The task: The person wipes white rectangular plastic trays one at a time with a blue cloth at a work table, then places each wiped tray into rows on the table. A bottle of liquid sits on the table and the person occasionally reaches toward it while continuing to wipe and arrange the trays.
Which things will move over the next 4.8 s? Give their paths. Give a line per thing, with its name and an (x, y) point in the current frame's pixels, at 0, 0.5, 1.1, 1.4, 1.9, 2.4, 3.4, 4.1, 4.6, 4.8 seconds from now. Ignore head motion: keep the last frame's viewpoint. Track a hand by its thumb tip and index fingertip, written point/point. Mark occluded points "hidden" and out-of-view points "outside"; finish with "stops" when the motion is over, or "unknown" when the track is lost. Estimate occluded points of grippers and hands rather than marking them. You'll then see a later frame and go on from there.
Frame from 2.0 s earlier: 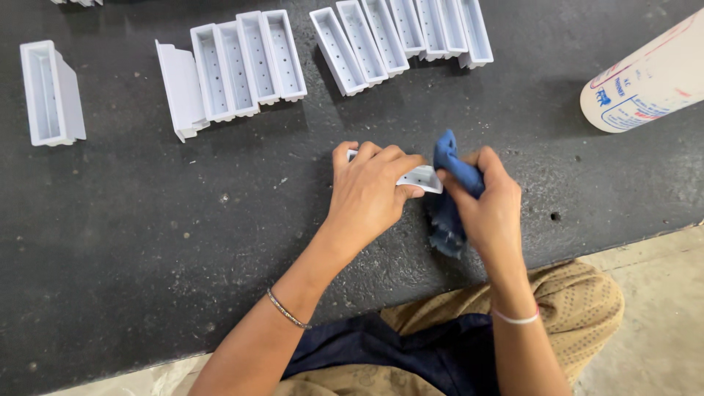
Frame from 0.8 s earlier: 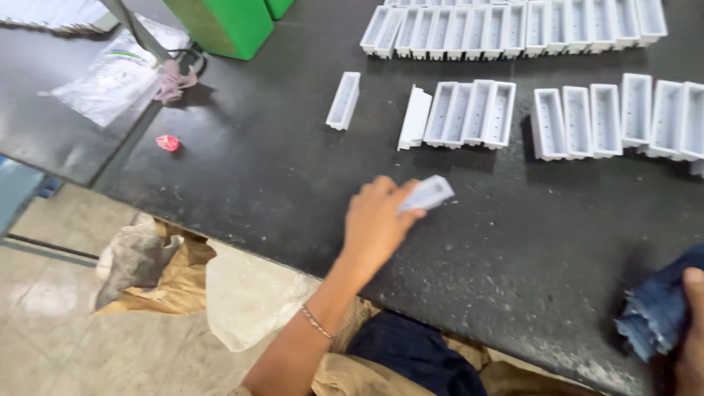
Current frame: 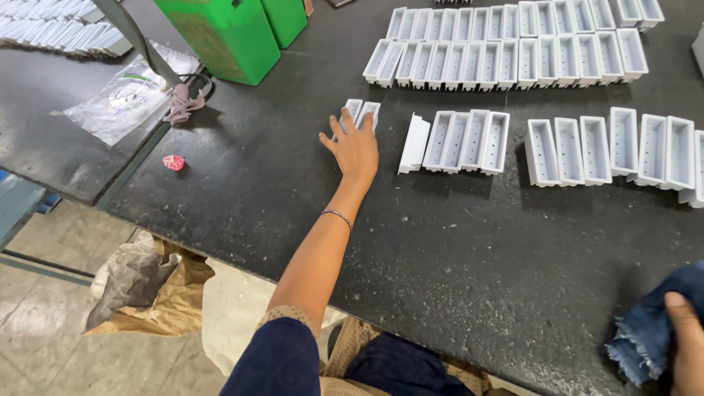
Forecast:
blue cloth: (653, 328) (654, 325) (654, 322) (654, 324) (655, 323) (669, 326) (635, 267) (640, 266) (596, 383) (652, 395)
white plastic tray: (367, 119) (376, 92) (378, 107) stops
white plastic tray: (349, 116) (361, 89) (366, 104) stops
white plastic tray: (495, 142) (495, 142) (495, 142) (495, 142) (536, 232) (616, 298) (599, 282) (600, 280) (598, 284) (591, 281)
left hand: (371, 132)/(367, 111) (378, 103)/(376, 79) (402, 103)/(388, 75) (475, 167)/(471, 151) (537, 274)/(542, 265) (619, 286)/(600, 263) (598, 265)/(597, 230) (599, 262)/(598, 227) (599, 264)/(604, 241) (592, 267)/(610, 262)
right hand: (671, 300)/(668, 299) (664, 303)/(672, 309) (662, 301)/(683, 318) (660, 298)/(681, 313) (658, 299)/(680, 311) (684, 302)/(703, 315) (623, 254)/(654, 268) (626, 253)/(658, 272) (591, 353)/(617, 371) (647, 363)/(676, 385)

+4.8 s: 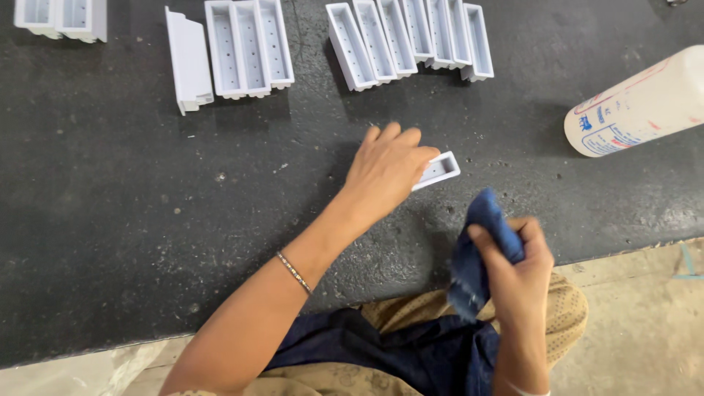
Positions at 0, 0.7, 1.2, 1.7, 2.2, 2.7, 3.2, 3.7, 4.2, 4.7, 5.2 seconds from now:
blue cloth: (480, 251) (463, 177) (440, 170) (433, 219) (495, 238) (465, 222) (466, 233) (437, 194) (430, 197) (416, 130) (417, 186)
white plastic tray: (424, 174) (411, 172) (392, 174) (374, 169) (406, 175) (406, 175) (406, 175) (406, 175) (413, 166) (401, 175) (397, 175)
left hand: (423, 162)/(434, 152) (447, 183)/(439, 164) (413, 182)/(411, 160) (392, 148)/(385, 123) (440, 154)/(448, 145) (460, 178)/(459, 178) (458, 179)/(468, 175) (401, 136)/(385, 111) (407, 128)/(397, 121) (394, 134)/(386, 123) (395, 131)/(387, 124)
right hand: (473, 228)/(490, 235) (458, 163)/(476, 166) (434, 174)/(450, 161) (425, 215)/(443, 213) (526, 217)/(500, 211) (504, 211)/(485, 194) (486, 218)/(475, 198) (436, 203)/(446, 168) (425, 203)/(441, 184) (418, 135)/(429, 121) (412, 179)/(426, 170)

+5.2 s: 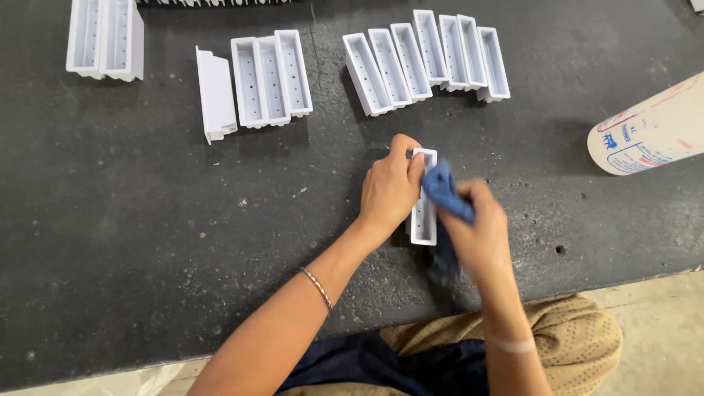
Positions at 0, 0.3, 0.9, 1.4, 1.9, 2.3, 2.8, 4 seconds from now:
blue cloth: (444, 209) (446, 193) (497, 269) (478, 207) (479, 207) (492, 196) (474, 199) (470, 206)
white plastic tray: (424, 198) (423, 199) (429, 194) (433, 198) (437, 197) (444, 197) (331, 226) (150, 32)
left hand: (421, 156)/(412, 149) (420, 157)/(412, 151) (445, 203)/(441, 163) (453, 210)/(449, 182) (453, 210)/(451, 185) (459, 209)/(455, 183) (309, 252)/(315, 222) (207, 56)/(180, 40)
right hand: (439, 203)/(452, 194) (439, 190)/(451, 187) (495, 254)/(516, 217) (477, 194)/(489, 184) (473, 194)/(488, 186) (492, 177)/(501, 175) (474, 180)/(485, 183) (470, 183)/(480, 178)

